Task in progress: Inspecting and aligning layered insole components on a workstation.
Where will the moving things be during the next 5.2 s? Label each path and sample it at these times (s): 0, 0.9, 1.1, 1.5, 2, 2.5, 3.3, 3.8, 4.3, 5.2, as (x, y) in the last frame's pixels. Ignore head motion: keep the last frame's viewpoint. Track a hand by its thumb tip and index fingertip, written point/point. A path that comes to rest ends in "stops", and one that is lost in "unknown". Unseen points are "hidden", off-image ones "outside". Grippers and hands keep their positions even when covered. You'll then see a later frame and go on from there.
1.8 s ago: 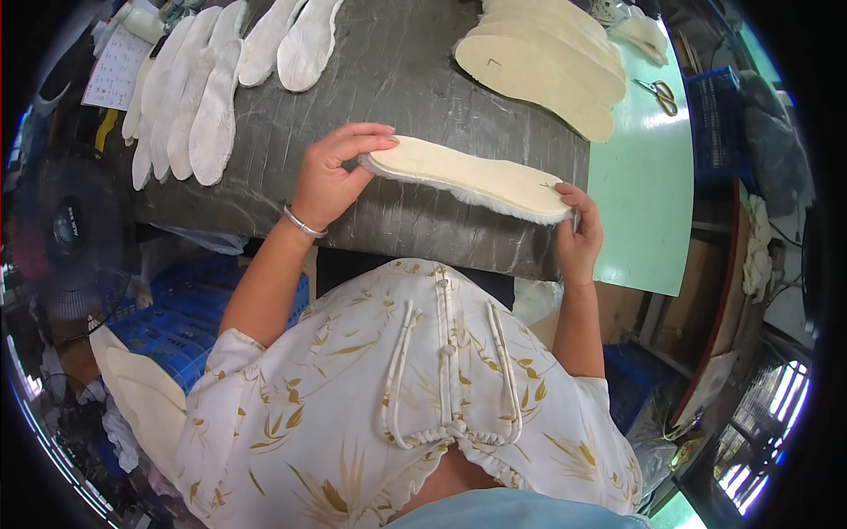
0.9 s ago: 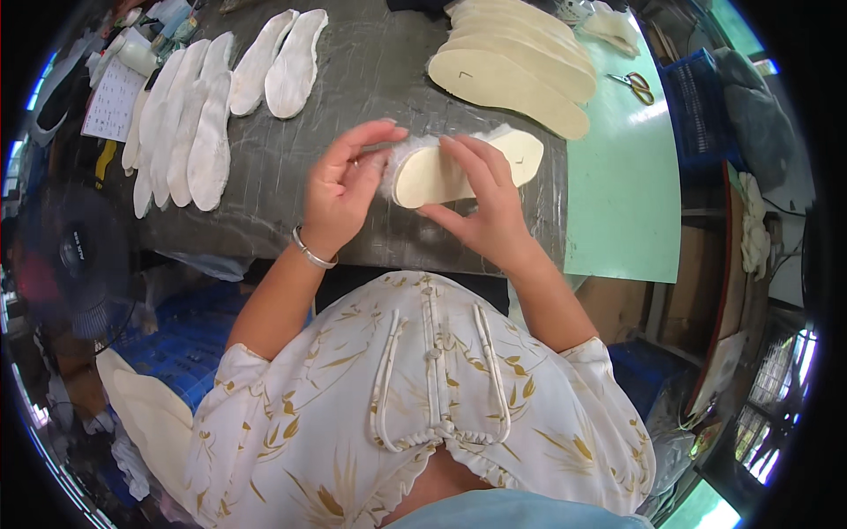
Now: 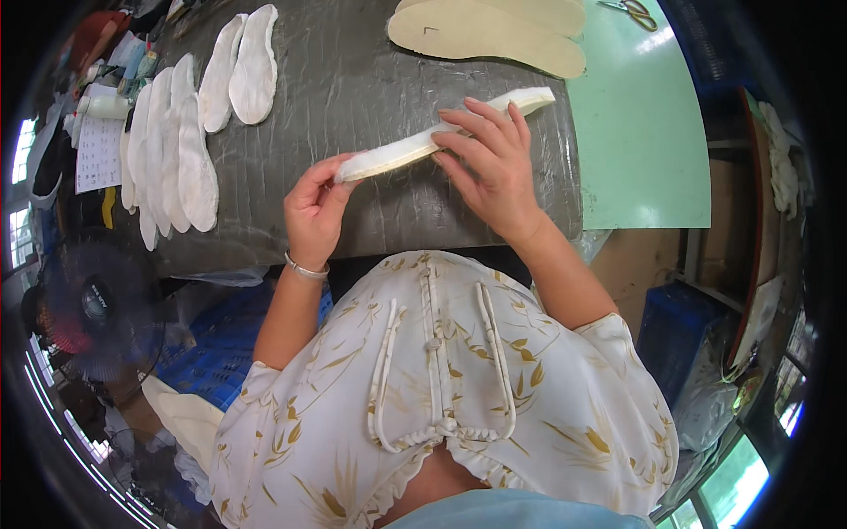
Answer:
cream insole with white fleece layer: (442, 138) (443, 131) (427, 111) (449, 81) (428, 111) (429, 122) (396, 186) (398, 198) (402, 209) (367, 167)
left hand: (350, 180)/(350, 164) (353, 170)/(340, 145) (350, 145)/(332, 121) (368, 113)/(340, 49) (380, 157)/(395, 97) (383, 163)/(397, 107) (418, 121)/(443, 106) (407, 98)/(433, 116) (417, 122)/(411, 141) (409, 157)/(426, 130)
right hand: (442, 159)/(442, 142) (439, 150)/(442, 131) (420, 168)/(423, 128) (484, 84)/(471, 59) (471, 100)/(458, 51) (464, 94)/(452, 70) (464, 122)/(450, 107) (450, 132)/(432, 111) (443, 150)/(423, 128) (468, 149)/(459, 135)

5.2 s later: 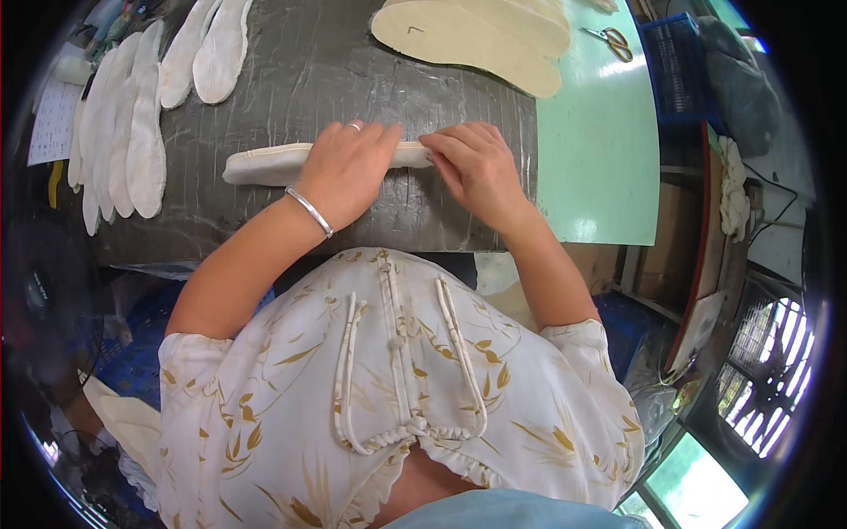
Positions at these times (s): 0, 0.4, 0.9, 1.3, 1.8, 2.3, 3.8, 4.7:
cream insole with white fleece layer: (324, 161) (387, 155) (414, 118) (444, 56) (472, 41) (479, 44) stops
white fleece insole: (146, 148) (146, 148) (146, 148) (146, 148) (146, 148) (146, 148) (146, 148) (154, 131)
left hand: (372, 157)/(393, 130) (327, 159)/(331, 118) (387, 68)/(385, 82) (400, 69)/(362, 14) (414, 35)/outside (428, 45)/(460, 56) (224, 168)/(185, 140) (164, 190)/(167, 187)
right hand: (435, 156)/(429, 140) (464, 143)/(461, 134) (490, 136)/(485, 100) (492, 76)/(514, 41) (493, 49)/(498, 14) (489, 2)/(423, 6) (273, 148)/(263, 160) (172, 169)/(178, 175)

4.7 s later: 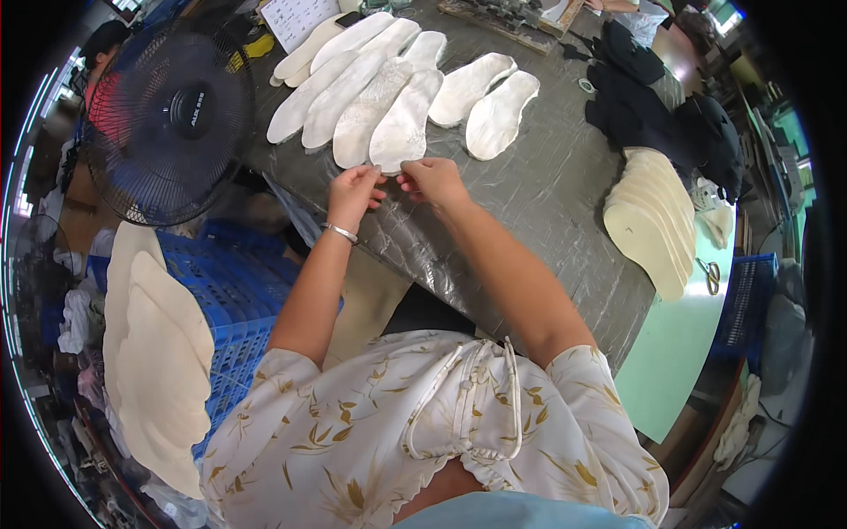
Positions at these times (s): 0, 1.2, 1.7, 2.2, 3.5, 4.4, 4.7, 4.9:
white fleece insole: (405, 122) (423, 75) (409, 47) (547, 297) (580, 295) stops
flat cream foam insole: (161, 394) (161, 394) (161, 394) (161, 394) (164, 370) (30, 263) (183, 163) (628, 301)
left hand: (375, 171)/(375, 170) (402, 126)/(409, 113) (410, 120)/(409, 114) (422, 180)/(425, 167) (217, 378)/(196, 372) unknown
right hand: (404, 165)/(401, 174) (478, 55)/(466, 60) (457, 8)/(444, 21) (616, 313)/(615, 323) (623, 241)/(617, 224) (607, 263)/(603, 248) (604, 252)/(609, 211) (685, 309)/(703, 274)

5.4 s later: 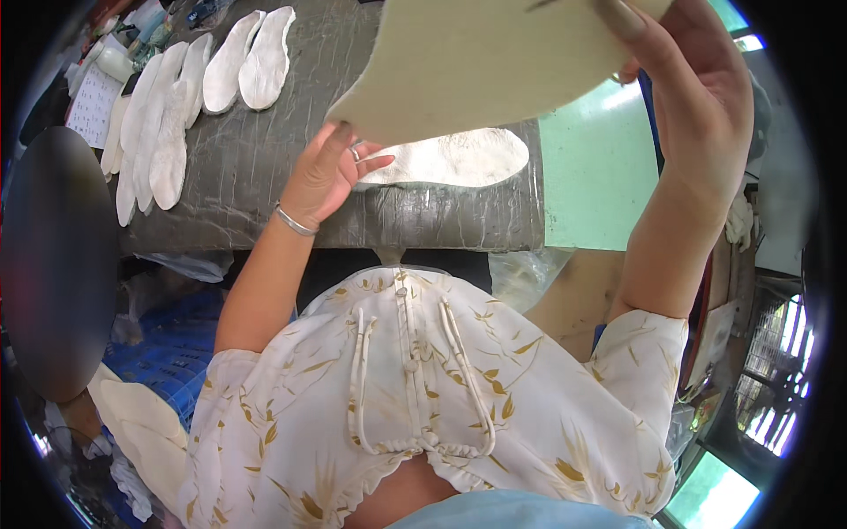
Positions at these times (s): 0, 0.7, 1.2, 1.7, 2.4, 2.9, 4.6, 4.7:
flat cream foam insole: (490, 60) (445, 156) (426, 147) (427, 154) (429, 145) (430, 147) (454, 147) (455, 147)
left hand: (346, 120)/(370, 104) (352, 191)/(350, 183) (361, 179)/(335, 158) (359, 183)/(339, 163) (355, 185)/(340, 171) (350, 192)/(337, 180) (399, 206)/(402, 161) (399, 206)/(401, 160)
right hand: (626, 15)/outside (570, 185)/(573, 169) (571, 172)/(571, 179) (578, 170)/(577, 176) (581, 165)/(577, 166) (565, 161)/(560, 165) (539, 167)/(537, 171) (539, 167)/(537, 171)

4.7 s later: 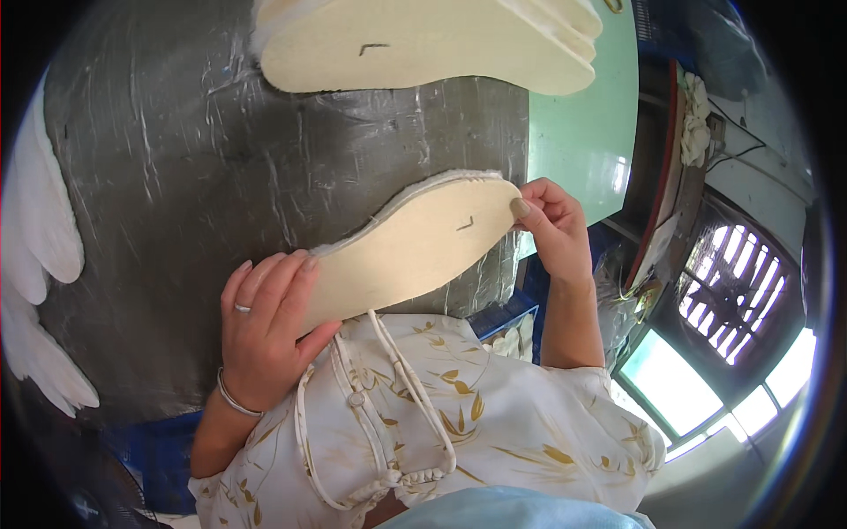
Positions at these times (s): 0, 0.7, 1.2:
right hand: (519, 202)/(513, 202) (501, 192)/(495, 198) (494, 190)/(490, 196)

